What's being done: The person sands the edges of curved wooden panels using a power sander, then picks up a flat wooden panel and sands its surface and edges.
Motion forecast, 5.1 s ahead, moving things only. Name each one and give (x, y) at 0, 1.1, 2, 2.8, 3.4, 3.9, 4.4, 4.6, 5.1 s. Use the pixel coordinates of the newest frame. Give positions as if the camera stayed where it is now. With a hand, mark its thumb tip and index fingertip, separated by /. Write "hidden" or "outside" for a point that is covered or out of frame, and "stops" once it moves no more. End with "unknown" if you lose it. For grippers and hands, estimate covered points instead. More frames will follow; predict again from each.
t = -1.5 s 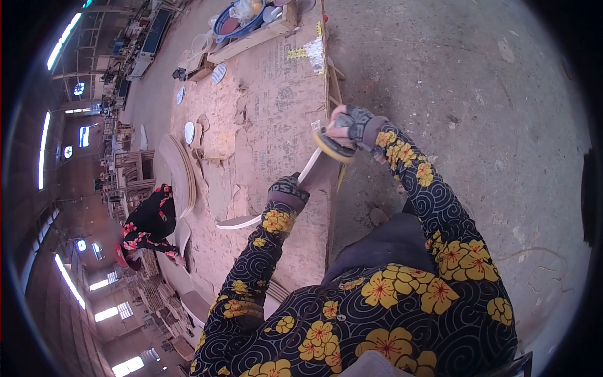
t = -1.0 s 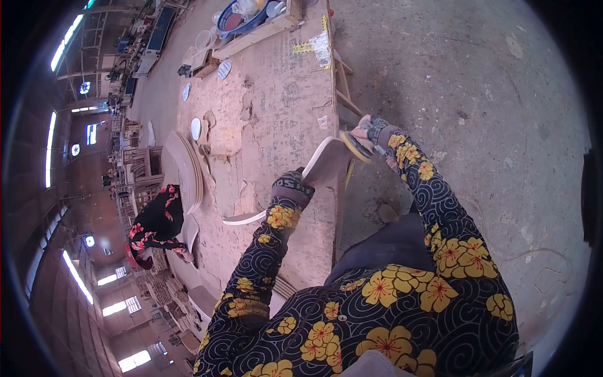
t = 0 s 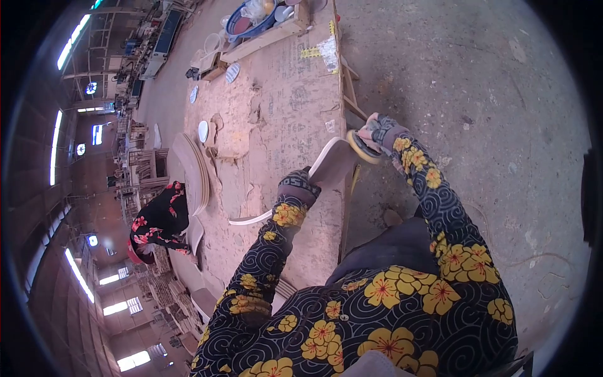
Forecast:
power sander with yellow pad: (366, 143) (351, 140) (334, 153) (354, 145) (376, 149) (360, 144) (361, 147) (365, 144) (373, 147)
curved wooden panel: (309, 184) (313, 189) (286, 216) (292, 217) (311, 195) (312, 193) (311, 191) (311, 193) (310, 196)
left hand: (318, 182)/(308, 169) (319, 188)/(311, 174) (326, 194)/(315, 182) (330, 195)/(320, 189) stops
right hand: (356, 134)/(363, 126) (346, 133)/(353, 122) (326, 170)/(323, 147) (345, 146)/(341, 128) (370, 141)/(374, 134) (353, 138)/(355, 130) (356, 140)/(358, 135) (357, 138)/(359, 133) (364, 140)/(368, 135)

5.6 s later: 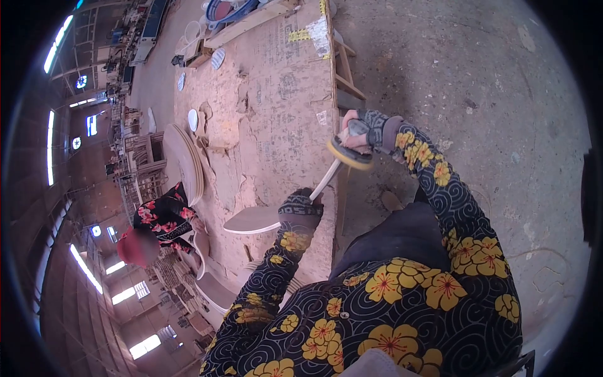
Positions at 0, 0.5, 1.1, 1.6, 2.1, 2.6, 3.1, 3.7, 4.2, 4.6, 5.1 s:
power sander with yellow pad: (367, 141) (367, 140) (318, 157) (358, 139) (340, 143) (326, 150) (337, 144) (318, 166) (331, 153) (300, 175) (322, 153)
curved wooden panel: (296, 205) (291, 202) (276, 214) (285, 207) (283, 207) (278, 211) stops
left hand: (322, 198)/(311, 194) (314, 190)/(303, 181) (313, 191)/(302, 178) (314, 189)/(298, 175) (313, 190)/(297, 175) (311, 188)/(298, 173) (309, 189)/(299, 175) (308, 191)/(302, 178) stops

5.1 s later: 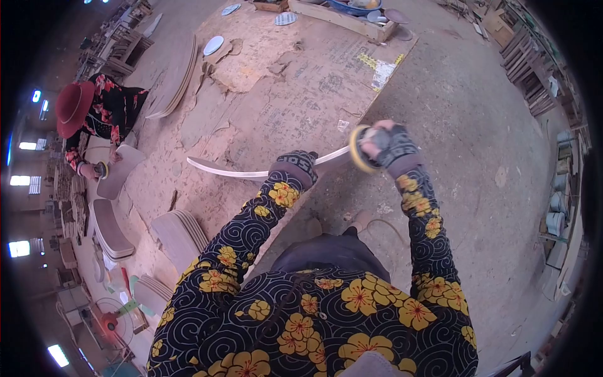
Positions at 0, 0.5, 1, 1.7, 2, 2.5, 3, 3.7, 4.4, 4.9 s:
right hand: (365, 144)/(374, 130) (364, 143)/(371, 124) (362, 148)/(368, 131) (363, 141)/(366, 124) (363, 140)/(364, 136) (373, 151)/(388, 137) (358, 149)/(372, 128) (364, 142)/(381, 125) (357, 144)/(369, 123) (366, 141)/(375, 137)

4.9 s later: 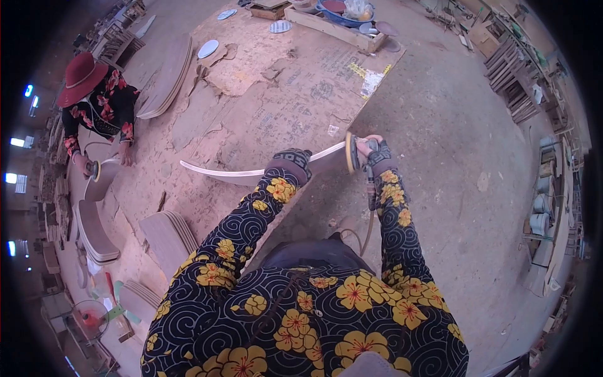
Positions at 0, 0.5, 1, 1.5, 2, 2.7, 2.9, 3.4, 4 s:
power sander with yellow pad: (357, 152) (354, 148) (302, 155) (277, 167) (326, 146) (297, 163) (287, 167) (228, 187) (272, 173)
curved wooden panel: (265, 176) (266, 174) (258, 179) (257, 174) (257, 178) (254, 183) (247, 180) (255, 183) (252, 188)
left hand: (308, 170)/(305, 156) (256, 180)/(253, 167) (249, 181)/(249, 165) (247, 177)/(249, 157) (249, 180)/(250, 163) (251, 188)/(245, 171) (219, 187)/(217, 176) (220, 191)/(217, 176) (222, 194)/(217, 180)
right hand: (357, 144)/(365, 140) (352, 149)/(368, 131) (300, 163)/(309, 146) (272, 181)/(276, 164) (316, 146)/(333, 134) (287, 163)/(298, 145) (280, 172)/(288, 153) (230, 200)/(221, 186) (261, 176)/(271, 155)

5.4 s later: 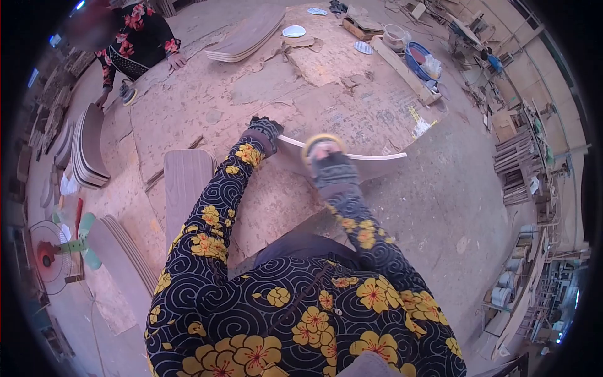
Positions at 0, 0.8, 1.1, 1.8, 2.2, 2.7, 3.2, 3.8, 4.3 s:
power sander with yellow pad: (323, 153) (326, 161) (375, 157) (415, 189) (426, 169) (423, 144) (387, 130) (303, 159) (305, 154)
curved wooden panel: (328, 165) (326, 168) (316, 166) (347, 164) (378, 75) (316, 162) (326, 160) (323, 150) (324, 151)
left hand: (272, 148)/(276, 135) (271, 153)/(274, 140) (272, 154)/(271, 141) (375, 178)/(372, 155) (381, 72)/(356, 68) (292, 188)/(282, 193) (295, 198)/(272, 191) (281, 209)/(272, 202) (282, 209)/(274, 202)
right hand: (315, 168)/(314, 153) (324, 160)/(329, 154) (373, 154)/(377, 145) (418, 190)/(416, 186) (427, 167)/(433, 160) (423, 146)/(430, 133) (388, 135)/(393, 111) (300, 163)/(304, 153) (303, 158)/(306, 145)

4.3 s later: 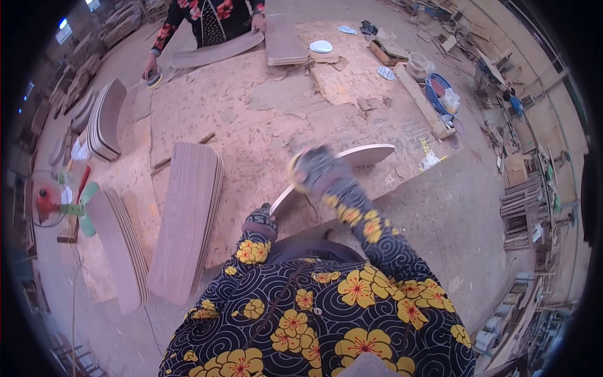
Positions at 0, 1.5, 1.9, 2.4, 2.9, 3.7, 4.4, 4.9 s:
power sander with yellow pad: (305, 170) (311, 180) (398, 158) (347, 150) (298, 170) (347, 161) (367, 150) (379, 171)
curved wooden panel: (325, 170) (330, 175) (333, 186) (324, 173) (327, 167) (324, 180) (335, 173) (346, 166)
left hand: (274, 219)/(268, 211) (281, 226)/(280, 210) (283, 227)/(282, 210) (275, 216)/(266, 202) (269, 215)/(263, 201) (318, 178)/(311, 166) stops
right hand: (302, 173)/(308, 161) (308, 174)/(316, 160) (393, 150)/(404, 147) (345, 148)/(352, 142) (299, 173)/(306, 163) (350, 161)/(353, 157) (371, 149)/(372, 147) (380, 159)/(380, 159)

